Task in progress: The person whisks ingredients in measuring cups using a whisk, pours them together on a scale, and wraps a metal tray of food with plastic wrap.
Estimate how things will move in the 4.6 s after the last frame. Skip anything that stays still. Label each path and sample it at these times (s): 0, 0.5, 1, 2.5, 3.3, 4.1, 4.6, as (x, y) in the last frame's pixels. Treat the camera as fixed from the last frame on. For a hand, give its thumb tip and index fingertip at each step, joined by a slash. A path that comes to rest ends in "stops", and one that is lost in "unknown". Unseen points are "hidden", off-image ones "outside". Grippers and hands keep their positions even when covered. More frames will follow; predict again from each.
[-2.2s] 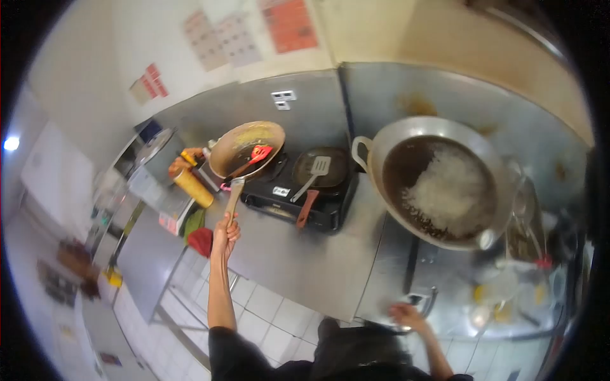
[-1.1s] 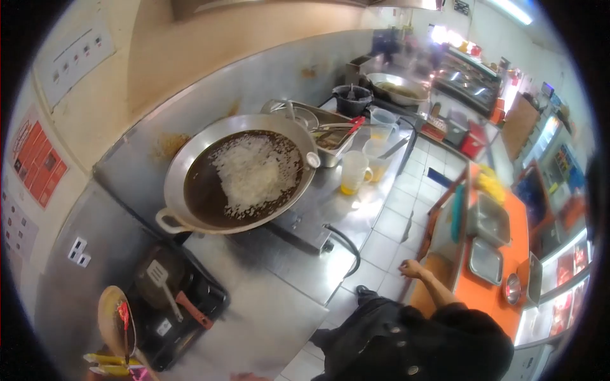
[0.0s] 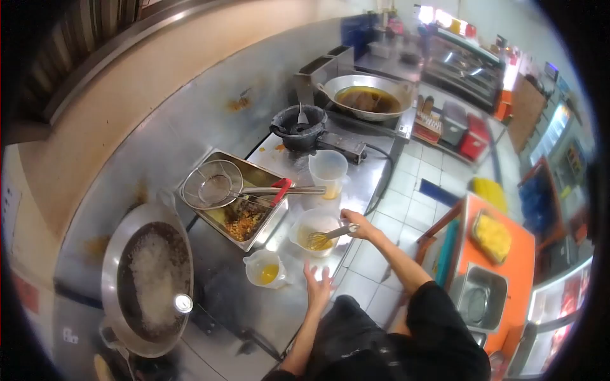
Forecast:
large clear measuring jug with whisk: (315, 234) (322, 220) (342, 225) (279, 368) outside hidden hidden
clear measuring jug with egg residue: (328, 173) (325, 171) (336, 180) (225, 335) outside hidden hidden
small clear measuring cup: (265, 270) (265, 270) (265, 270) outside outside outside outside
left hand: (326, 271)/(309, 263) (326, 225)/(308, 228) (317, 254)/(315, 253) outside outside unknown
right hand: (343, 228)/(344, 219) (345, 194)/(341, 170) (358, 193)/(354, 186) (262, 373)/(254, 346) outside unknown

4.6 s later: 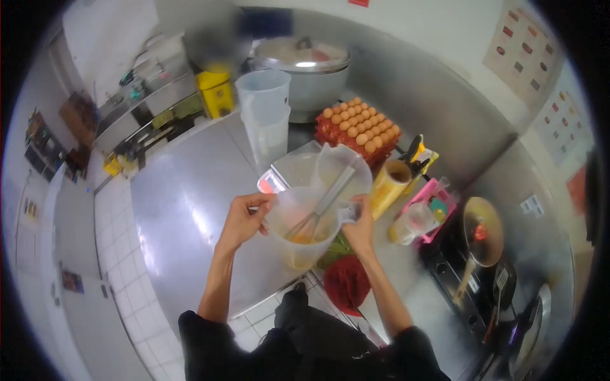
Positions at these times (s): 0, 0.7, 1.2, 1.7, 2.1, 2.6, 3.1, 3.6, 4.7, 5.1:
large clear measuring jug with whisk: (302, 225) (299, 163) (306, 151) stops
clear measuring jug with egg residue: (341, 175) (351, 159) (348, 172) (346, 169) stops
left hand: (271, 204)/(276, 199) (286, 131)/(289, 130) (295, 121)/(298, 121) (297, 113)/(298, 111) (323, 227)/(327, 221) outside outside outside unknown
right hand: (341, 216)/(354, 203) (327, 179)/(344, 169) (339, 188)/(350, 183) (336, 193)/(349, 175) (370, 286)/(384, 277) outside outside (269, 372)/(268, 371) outside unknown

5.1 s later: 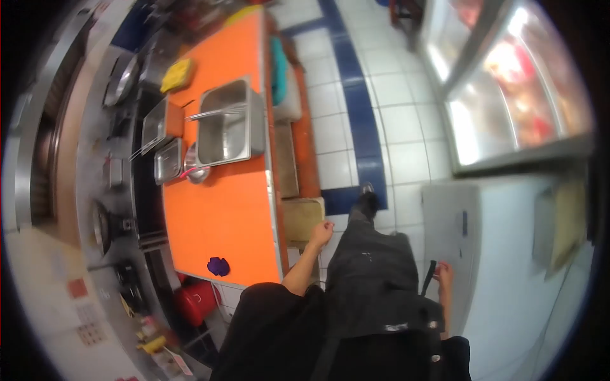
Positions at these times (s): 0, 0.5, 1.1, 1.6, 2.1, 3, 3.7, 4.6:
yellow roll of plastic wrap: (155, 344) (155, 344) (155, 344) (155, 344) (155, 344) (155, 344) (149, 348) (110, 215)
left hand: (332, 224)/(332, 225) (326, 223)/(327, 222) (400, 306)/(401, 305) (350, 327)/(353, 326) (257, 352)/(259, 350) (148, 349)/(148, 349) (137, 350)/(138, 352) (103, 228)/(100, 222)
right hand: (438, 263)/(436, 262) (432, 189)/(430, 186) (451, 197)/(451, 193) (436, 202)/(438, 200) (347, 286)/(348, 284) (178, 293)/(180, 291) (152, 303)/(153, 301) (97, 228)/(96, 226)

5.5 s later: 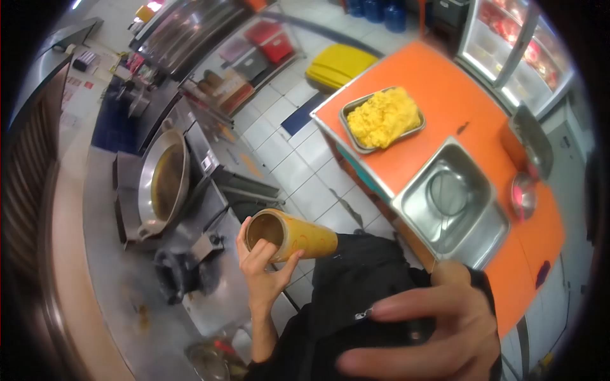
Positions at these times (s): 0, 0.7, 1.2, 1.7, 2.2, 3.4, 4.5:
yellow roll of plastic wrap: (291, 237) (288, 109) (303, 108) (333, 155) (351, 163) (354, 146) (353, 165)
metal tray of scrambled eggs: (383, 119) (383, 119) (384, 113) (386, 105) stops
left hand: (300, 251)/(281, 252) (277, 84)/(267, 79) (296, 79)/(285, 77) (311, 101)/(313, 102) (322, 113)/(324, 120) (331, 107)/(333, 105) (342, 110)/(344, 109)
right hand: (372, 377)/outside (409, 137)/(401, 136) (415, 112)/(409, 117) (377, 160)/(377, 168) (374, 170)/(374, 170) (371, 139)/(382, 136) (342, 144)/(350, 139)

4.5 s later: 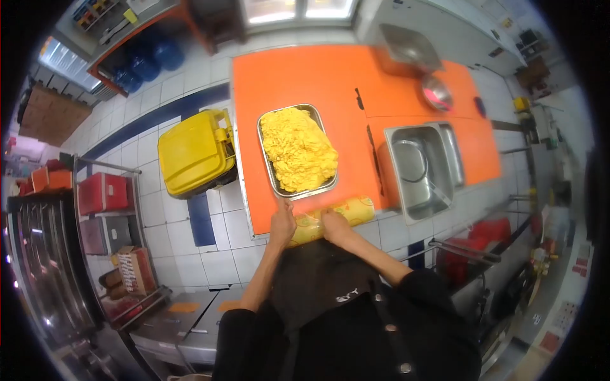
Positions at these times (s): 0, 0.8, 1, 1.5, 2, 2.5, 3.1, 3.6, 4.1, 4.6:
yellow roll of plastic wrap: (326, 221) (351, 235) (360, 240) (338, 247) (322, 238) (319, 227) (323, 214) (320, 217) (324, 216) (328, 213)
left hand: (290, 206)/(289, 203) (388, 213)/(388, 200) (389, 214)/(386, 198) (300, 263)/(297, 262) (319, 233)/(322, 224) (311, 221)/(305, 218) (309, 222)/(308, 217) (310, 226)/(305, 223) (303, 230)/(304, 224) (310, 211)/(310, 215)
right hand: (324, 228)/(323, 216) (361, 241)/(358, 241) (371, 248)/(368, 249) (351, 243)/(350, 242) (329, 237)/(331, 236) (336, 221)/(333, 218) (343, 220)/(337, 215) (343, 209)/(343, 205) (356, 216)/(355, 211) (356, 186)/(355, 179)

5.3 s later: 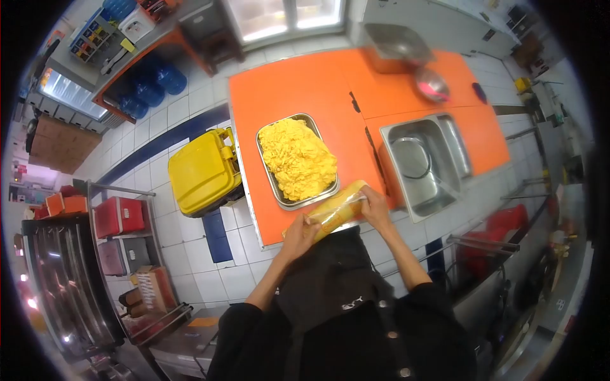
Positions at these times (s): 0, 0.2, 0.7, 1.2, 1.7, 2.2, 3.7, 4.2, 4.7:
yellow roll of plastic wrap: (330, 211) (330, 214) (328, 217) (324, 227) (336, 225) (352, 218) (329, 213) (330, 224) (315, 196)
left hand: (313, 223)/(311, 222) (313, 227)/(309, 217) (312, 236)/(305, 229) (296, 249)/(293, 248) (297, 254)/(292, 254) (325, 218)/(319, 210) (298, 241)/(295, 247) (261, 199)/(262, 208) (219, 101)/(220, 106)
right hand: (365, 195)/(361, 190) (363, 191)/(359, 187) (346, 181)/(346, 176) (365, 199)/(361, 198) (376, 196)/(371, 198) (386, 188)/(380, 189) (397, 194)/(399, 193) (428, 162)/(412, 155) (328, 47)/(330, 52)

